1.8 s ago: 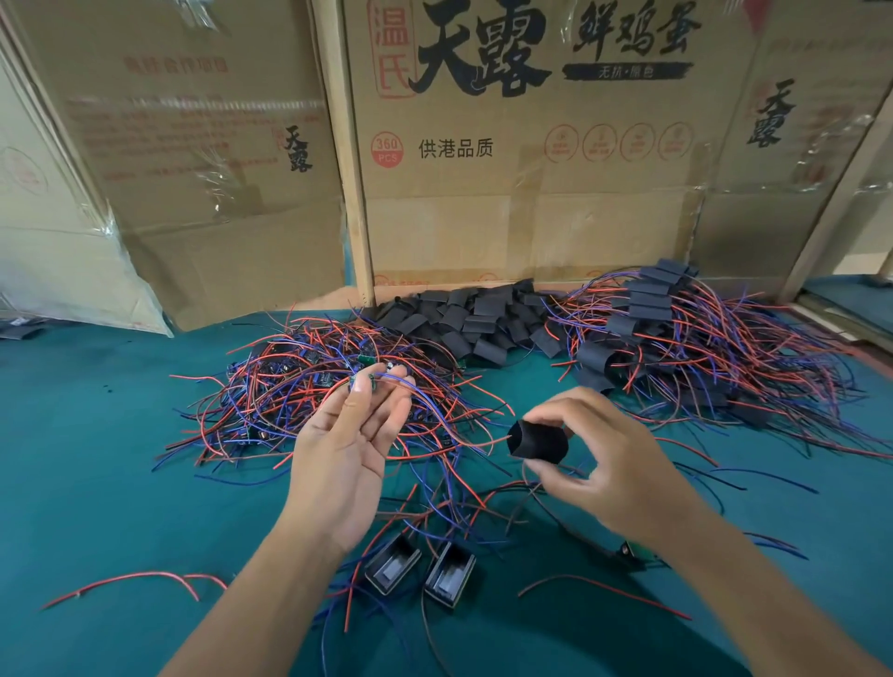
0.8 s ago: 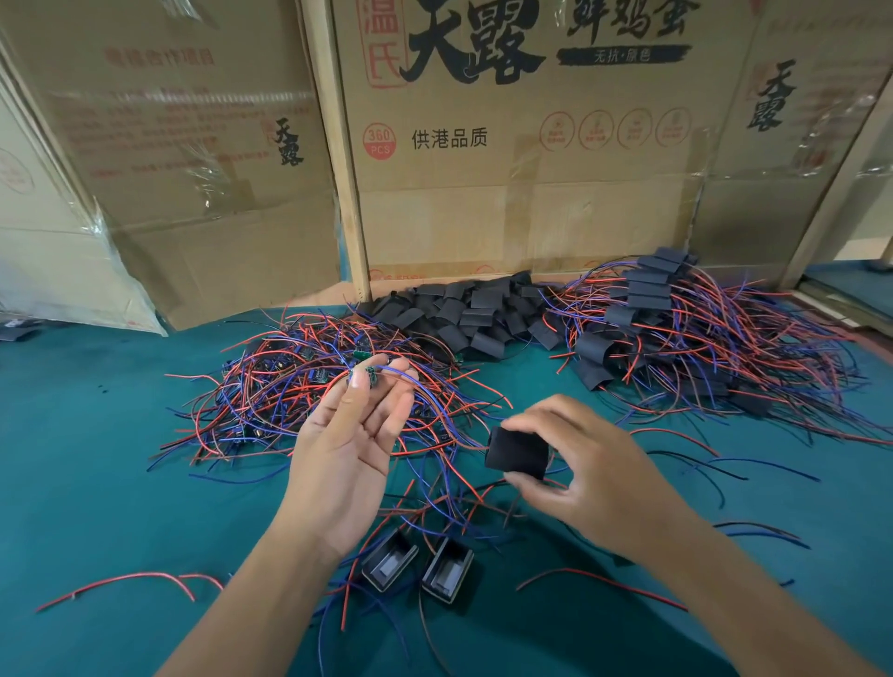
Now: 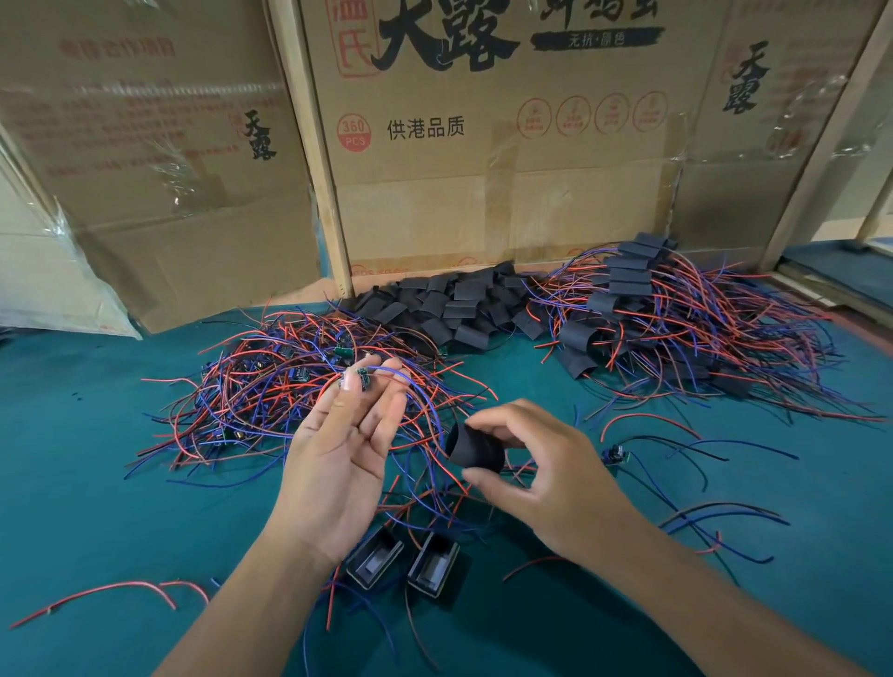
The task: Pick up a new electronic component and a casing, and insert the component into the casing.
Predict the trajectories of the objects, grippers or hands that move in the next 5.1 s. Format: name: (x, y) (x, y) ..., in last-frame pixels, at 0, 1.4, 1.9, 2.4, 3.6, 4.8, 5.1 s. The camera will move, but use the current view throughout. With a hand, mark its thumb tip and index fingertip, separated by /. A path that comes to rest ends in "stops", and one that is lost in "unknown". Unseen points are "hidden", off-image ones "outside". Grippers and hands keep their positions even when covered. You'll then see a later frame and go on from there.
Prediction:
small circuit board with red and blue wires: (366, 378) (369, 398) (375, 417) hidden hidden (432, 446) (457, 455)
black sleeve casing: (476, 448) (524, 451) (550, 427) (532, 462) (521, 460) (495, 449) (492, 451)
left hand: (351, 375)/(378, 362) (394, 397)/(397, 392) (403, 414)/(402, 424) (482, 467)/(478, 450) (468, 465)/(464, 487) (439, 456)/(434, 447) (462, 461)/(457, 448)
right hand: (469, 473)/(467, 429) (486, 462)/(485, 500) (507, 439)/(513, 467) (489, 484)/(501, 501) (482, 492)/(498, 453) (464, 468)/(475, 424) (467, 477)/(479, 444)

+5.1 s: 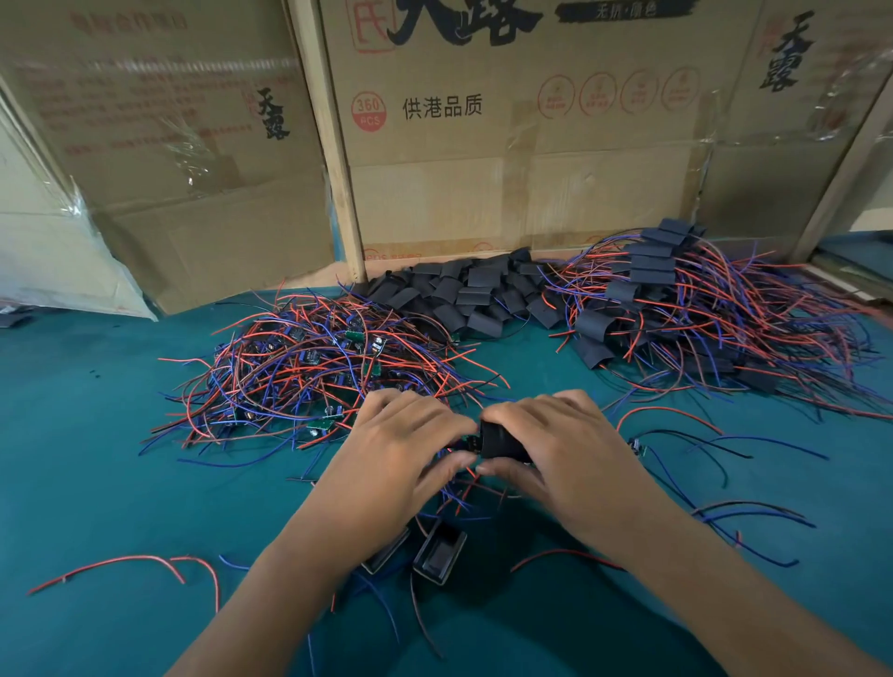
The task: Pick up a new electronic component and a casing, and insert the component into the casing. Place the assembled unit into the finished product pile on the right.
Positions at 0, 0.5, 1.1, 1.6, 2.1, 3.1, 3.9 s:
black sleeve casing: (502, 441) (507, 443) (510, 446) (511, 447) (514, 444) (494, 448) (484, 449)
right hand: (475, 466)/(489, 433) (475, 468)/(484, 428) (475, 470)/(484, 426) (473, 470)/(481, 430) (478, 469)/(482, 423) (473, 477)/(471, 422) (500, 469)/(481, 435)

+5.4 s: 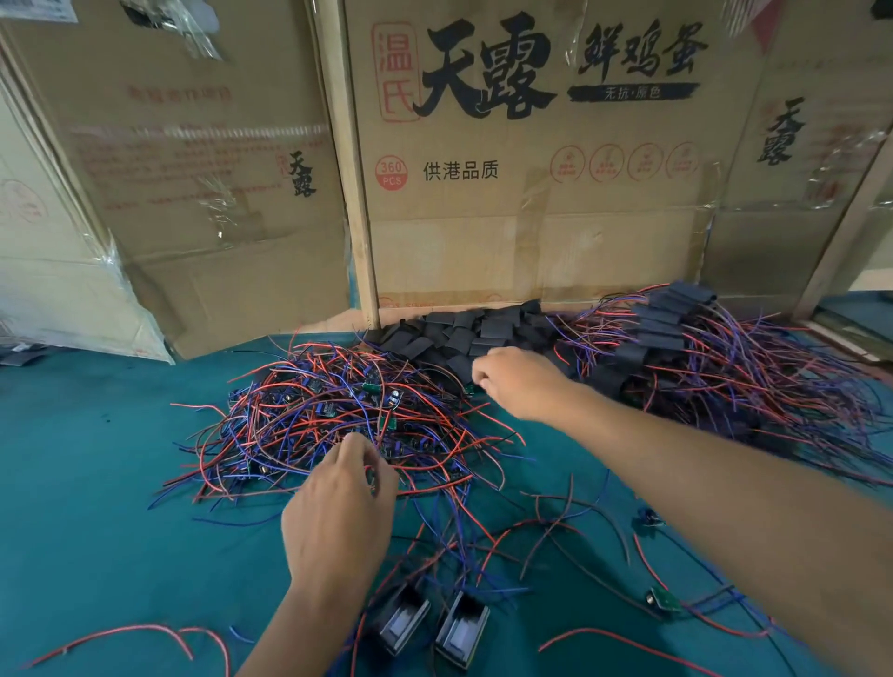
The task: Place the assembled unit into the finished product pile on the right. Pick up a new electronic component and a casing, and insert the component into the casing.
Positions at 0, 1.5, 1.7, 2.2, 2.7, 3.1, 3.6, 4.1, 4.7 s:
small circuit board with red, blue and black wires: hidden (509, 445) (519, 453) (516, 454) (504, 472) (480, 469) (481, 475) (478, 478) (494, 520)
left hand: (381, 455)/(373, 472) (508, 501)/(505, 531) (507, 508)/(525, 495) (472, 507)/(505, 442) (464, 452)/(481, 432) (485, 484)/(483, 476) (488, 489)/(484, 477) (481, 485)/(476, 478) (502, 512)/(510, 524)
right hand: (485, 376)/(484, 385) (506, 452)/(512, 446) (515, 473)/(519, 451) (523, 468)/(522, 445) (524, 473)/(513, 454) (516, 487)/(497, 438) (479, 533)/(493, 475) (500, 508)/(510, 488) (516, 524)/(524, 528)

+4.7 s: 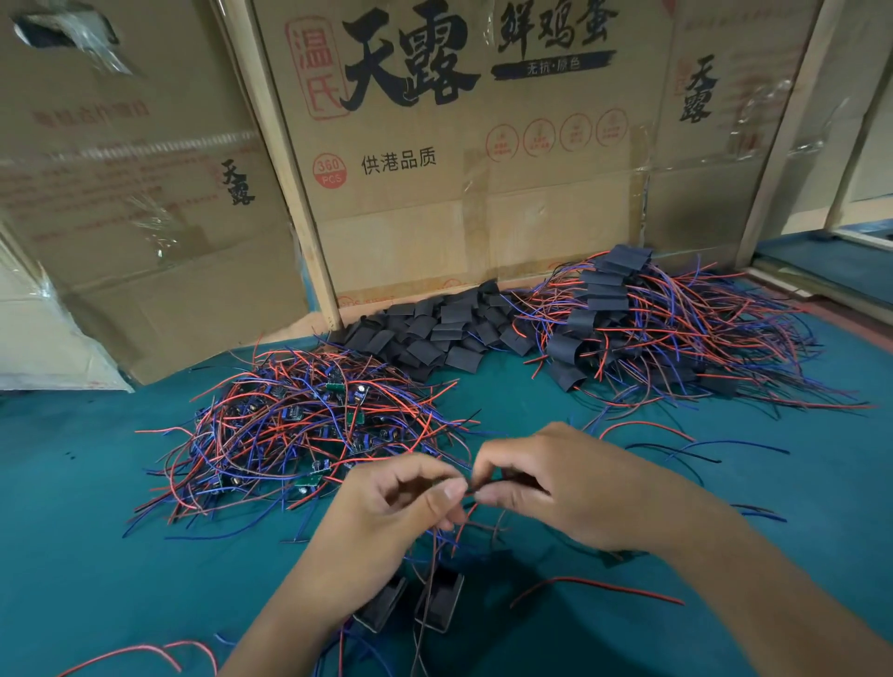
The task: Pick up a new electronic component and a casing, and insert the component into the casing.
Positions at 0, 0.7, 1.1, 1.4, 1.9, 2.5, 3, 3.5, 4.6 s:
small circuit board with red, blue and black wires: (453, 490) (402, 452) (395, 447) (399, 447) (396, 433) (463, 429) (477, 499) hidden (411, 616)
black sleeve casing: hidden hidden hidden (484, 317) (571, 441) (548, 452) (582, 429) (565, 452) (577, 466)
left hand: (460, 481)/(469, 492) (405, 442)/(414, 461) (397, 444)/(409, 458) (395, 442)/(406, 457) (384, 429)/(403, 434) (467, 407)/(483, 426) (499, 486)/(489, 499) (521, 457)/(518, 504) (503, 451)/(502, 484)
right hand: (473, 490)/(483, 493) (492, 295)/(496, 314) (479, 339)/(504, 337) (489, 317)/(505, 324) (541, 450)/(555, 453) (519, 429)/(481, 439) (558, 406)/(549, 420) (536, 420)/(525, 451) (549, 426)/(549, 464)

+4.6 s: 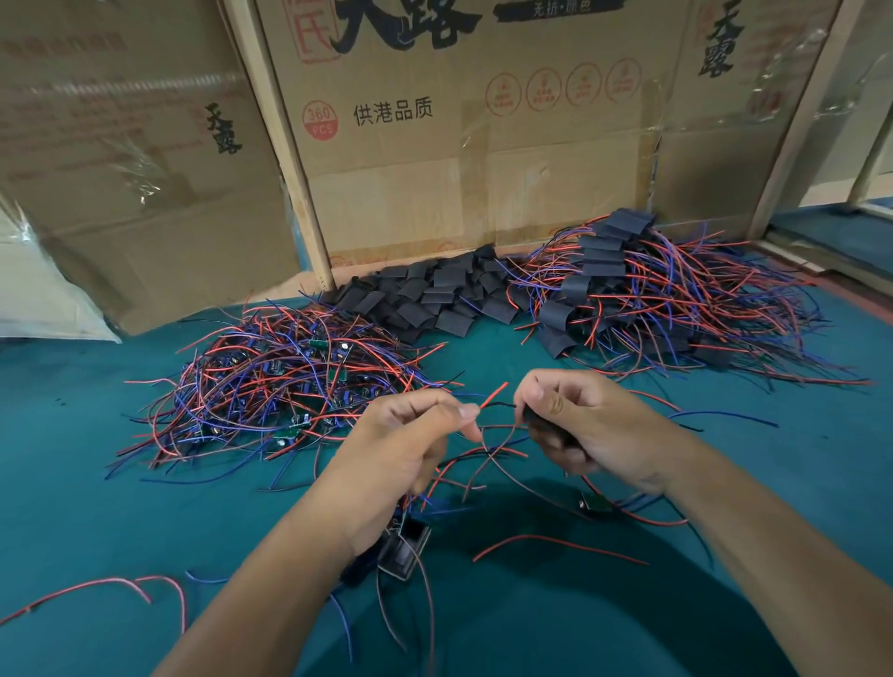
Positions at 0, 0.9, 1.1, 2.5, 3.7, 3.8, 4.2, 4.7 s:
small circuit board with red, blue and black wires: (366, 561) (360, 564) (362, 566) (420, 485) (483, 438) (488, 439) stops
black sleeve casing: (548, 426) (544, 418) (528, 436) (515, 463) (508, 447) (512, 445) stops
left hand: (472, 406)/(469, 440) (486, 426)/(482, 456) (494, 442)/(483, 472) (448, 502)/(423, 481) (496, 457)/(480, 438) stops
right hand: (522, 384)/(521, 423) (518, 433)/(483, 400) (511, 456)/(473, 414) (498, 465)/(505, 449) (474, 462)/(471, 417) (471, 463)/(466, 410) (471, 463)/(466, 408) (472, 465)/(496, 432)

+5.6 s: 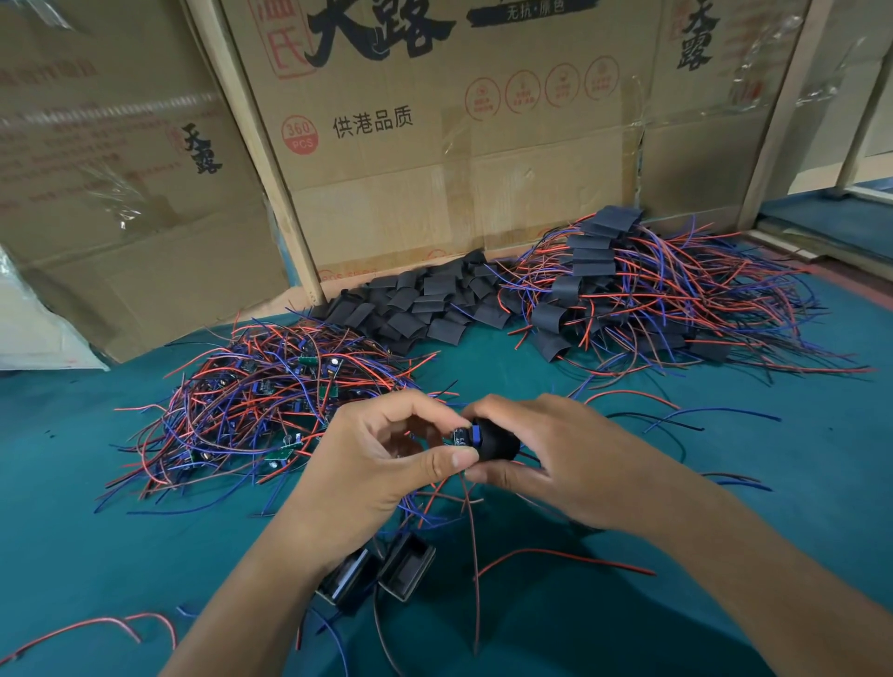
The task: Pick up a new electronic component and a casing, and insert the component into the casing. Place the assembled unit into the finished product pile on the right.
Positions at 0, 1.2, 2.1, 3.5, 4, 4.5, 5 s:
black sleeve casing: (497, 438) (486, 429) (488, 436) (494, 438) (460, 414) (479, 418) (572, 239)
left hand: (475, 461)/(464, 438) (460, 434)/(455, 429) (462, 443)/(469, 438) (485, 446)/(472, 444) (444, 413)/(446, 425) (461, 426)/(460, 431) (425, 406)/(425, 416)
right hand: (462, 470)/(466, 435) (463, 448)/(469, 419) (467, 454)/(479, 434) (461, 462)/(472, 426) (494, 425)/(504, 427) (470, 448)/(461, 394) (570, 249)/(568, 240)

